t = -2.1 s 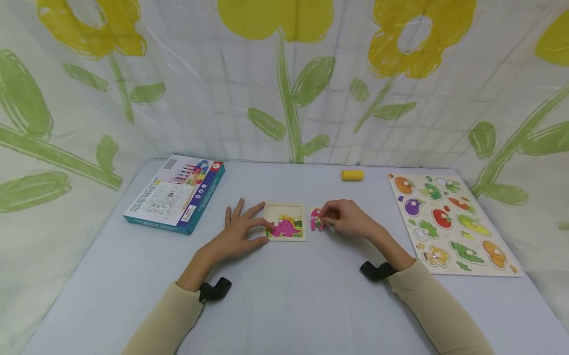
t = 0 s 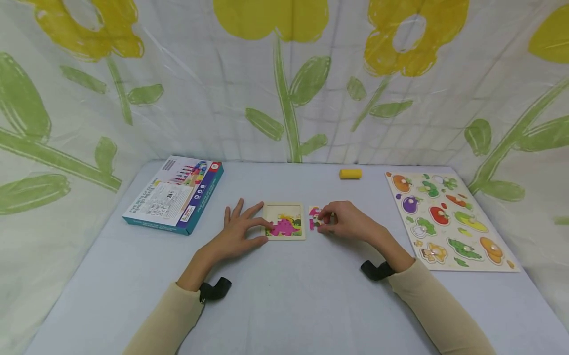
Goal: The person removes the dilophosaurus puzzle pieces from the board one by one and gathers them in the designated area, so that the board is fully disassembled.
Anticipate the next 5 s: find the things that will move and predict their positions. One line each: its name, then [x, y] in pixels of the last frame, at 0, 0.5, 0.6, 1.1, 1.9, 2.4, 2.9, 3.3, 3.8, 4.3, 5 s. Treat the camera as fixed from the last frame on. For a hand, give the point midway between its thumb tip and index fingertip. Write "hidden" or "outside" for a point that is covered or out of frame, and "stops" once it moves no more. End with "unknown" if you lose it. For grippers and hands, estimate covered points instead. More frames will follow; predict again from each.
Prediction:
right hand: [315, 227] [315, 227] [315, 227] [315, 227] [299, 223] [286, 219] [283, 218] [282, 218] [282, 216] stops

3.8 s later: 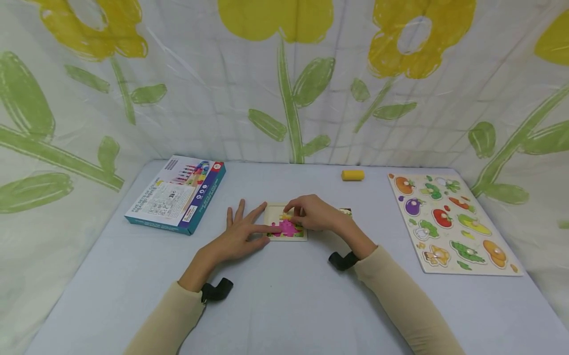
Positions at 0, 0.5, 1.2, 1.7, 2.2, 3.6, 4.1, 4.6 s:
pink and yellow jigsaw piece: [286, 223] [285, 222] [287, 222] [295, 221] [308, 223] [333, 225] stops
right hand: [284, 217] [282, 214] [285, 214] [294, 214] [308, 217] [331, 219] stops

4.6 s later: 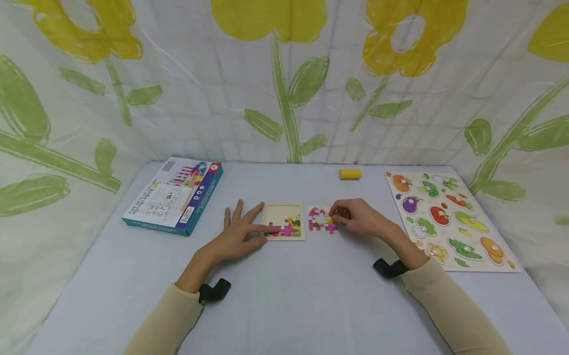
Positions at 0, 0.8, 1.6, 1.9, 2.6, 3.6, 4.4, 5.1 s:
yellow and green jigsaw piece: [294, 222] [294, 222] [294, 222] [294, 222] [294, 222] [294, 221] [294, 219] [315, 222]
right hand: [328, 219] [331, 227] [331, 227] [328, 224] [295, 223] [294, 219] [296, 217] [316, 219]

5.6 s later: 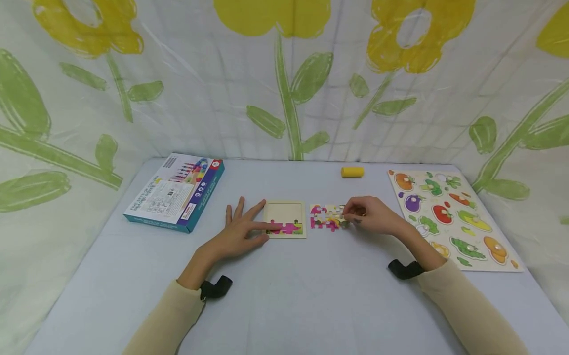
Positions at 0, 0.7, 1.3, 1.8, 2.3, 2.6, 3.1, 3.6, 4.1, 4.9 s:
right hand: [341, 218] [348, 220] [348, 219] [348, 218] [349, 221] [348, 226] [349, 226] [349, 225] [332, 224] [277, 226]

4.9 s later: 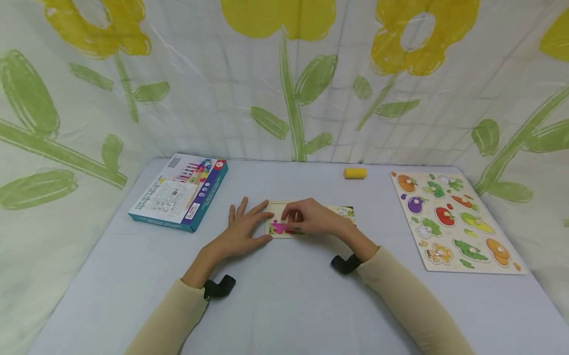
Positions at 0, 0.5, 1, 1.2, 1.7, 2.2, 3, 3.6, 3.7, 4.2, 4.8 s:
pink and green jigsaw corner piece: [276, 229] [277, 228] [277, 229] [277, 228] [277, 228] [277, 227] [276, 225] [293, 228] [298, 230] [320, 236] [321, 237]
right hand: [280, 226] [276, 226] [276, 226] [275, 226] [275, 226] [274, 224] [274, 221] [293, 223] [298, 224] [318, 230] [319, 233]

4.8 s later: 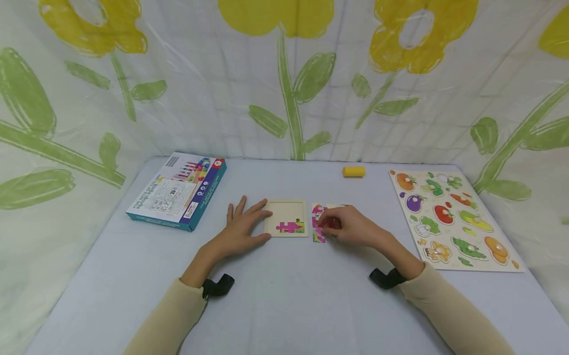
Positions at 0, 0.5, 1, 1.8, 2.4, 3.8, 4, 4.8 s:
right hand: [318, 232] [318, 232] [318, 239] [318, 240] [310, 234] [290, 228] stops

